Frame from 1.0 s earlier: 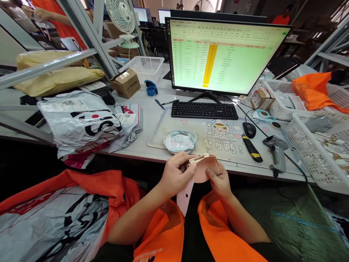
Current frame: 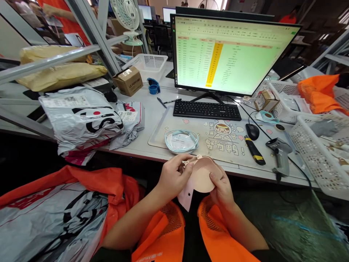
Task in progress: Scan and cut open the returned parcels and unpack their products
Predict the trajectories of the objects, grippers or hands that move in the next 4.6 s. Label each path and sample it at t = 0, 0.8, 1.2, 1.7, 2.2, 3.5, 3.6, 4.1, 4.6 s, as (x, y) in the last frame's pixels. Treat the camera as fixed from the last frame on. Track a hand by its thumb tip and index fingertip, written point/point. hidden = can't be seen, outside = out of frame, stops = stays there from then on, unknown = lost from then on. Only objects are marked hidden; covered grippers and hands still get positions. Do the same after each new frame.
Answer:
beige adhesive bra cups: (203, 175) (212, 175) (216, 170) (213, 155) (193, 158) (191, 155) (192, 155) (191, 157) (190, 158)
round clear pouch with light blue trim: (182, 141) (182, 141) (182, 141) (182, 145) (189, 155) (193, 156) stops
pale pink card tag: (186, 196) (197, 199) (190, 194) (174, 165) (177, 176) hidden hidden hidden hidden
small white plastic packet: hidden hidden hidden hidden hidden (222, 168) (223, 164) (208, 170) hidden
left hand: (191, 163)/(194, 158) (212, 171)/(209, 165) (196, 165)/(192, 162) (172, 150)/(174, 145) (174, 163)/(180, 159) (186, 163)/(186, 160) (186, 164)/(186, 161) (185, 163)/(185, 161) (188, 167)/(188, 163)
right hand: (210, 172)/(208, 162) (215, 176)/(212, 165) (222, 171)/(220, 162) (219, 157)/(217, 148) (204, 160)/(200, 156) (228, 168)/(226, 165) (227, 164)/(227, 161) (209, 171)/(202, 166) (193, 171)/(181, 166)

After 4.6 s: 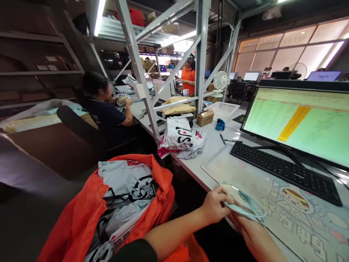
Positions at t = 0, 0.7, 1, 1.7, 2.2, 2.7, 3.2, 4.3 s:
beige adhesive bra cups: (238, 201) (238, 198) (246, 209) (248, 215) (245, 206) (246, 205) (241, 198) (225, 239)
round clear pouch with light blue trim: (243, 202) (243, 202) (249, 211) (252, 217) (248, 210) (251, 210) (244, 200) (228, 244)
left hand: (233, 209)/(235, 204) (236, 210)/(240, 207) (241, 219)/(247, 217) (238, 220)/(244, 219) (237, 214)/(241, 213) (240, 220)/(244, 215) (234, 203)/(229, 190) (215, 221)/(220, 216)
right hand: (237, 219)/(227, 203) (246, 222)/(239, 208) (253, 230)/(242, 209) (245, 228)/(237, 209) (251, 238)/(245, 219) (236, 222)/(235, 205) (268, 242)/(268, 228) (251, 237)/(247, 239)

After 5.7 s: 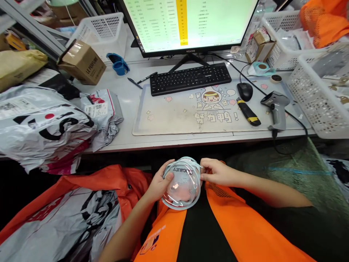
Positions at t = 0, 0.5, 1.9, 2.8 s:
round clear pouch with light blue trim: (182, 184) (189, 186) (182, 189) (183, 191)
left hand: (173, 172)/(174, 161) (181, 179)/(179, 158) (175, 171)/(180, 168) (180, 175)/(181, 170)
right hand: (200, 177)/(205, 175) (199, 164)/(197, 164) (193, 182)/(192, 173) (189, 168)/(195, 170)

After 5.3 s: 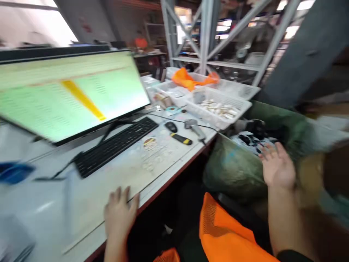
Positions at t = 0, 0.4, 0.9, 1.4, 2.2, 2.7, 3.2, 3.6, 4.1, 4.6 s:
black and yellow utility knife: (181, 138) (178, 140) (164, 147) stops
left hand: (131, 196)/(127, 190) (131, 198)/(124, 192) (129, 197)/(124, 193) (102, 159)/(90, 157) (104, 165)/(94, 162) (103, 166)/(94, 162) (104, 166)/(95, 162) stops
right hand: (283, 151)/(273, 144) (178, 133)/(176, 129) (165, 144)/(165, 138) (164, 131)/(164, 124) stops

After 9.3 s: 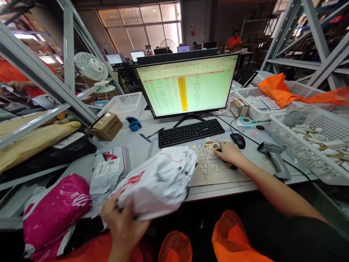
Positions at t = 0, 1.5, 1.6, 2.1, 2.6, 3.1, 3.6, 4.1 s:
black and yellow utility knife: (224, 155) (244, 162) stops
white printed plastic mailer: (155, 182) (179, 175) (177, 173) (184, 171) (184, 167) (181, 169) (179, 172) (196, 178)
long taped brown cardboard box: hidden hidden hidden hidden (180, 179) (178, 194) (184, 192) (169, 185)
left hand: (151, 205)/(145, 186) (182, 184)/(178, 190) (184, 182)/(181, 188) (193, 180)/(189, 187) (152, 164)/(151, 167) (163, 202)/(154, 212) (175, 212)/(175, 203) (164, 208)/(147, 185)
right hand: (213, 149)/(218, 144) (226, 168)/(223, 159) (206, 189)/(200, 179) (193, 187)/(190, 184) (212, 199)/(212, 203) (202, 206)/(201, 209) (204, 166)/(203, 163) (212, 159)/(217, 167)

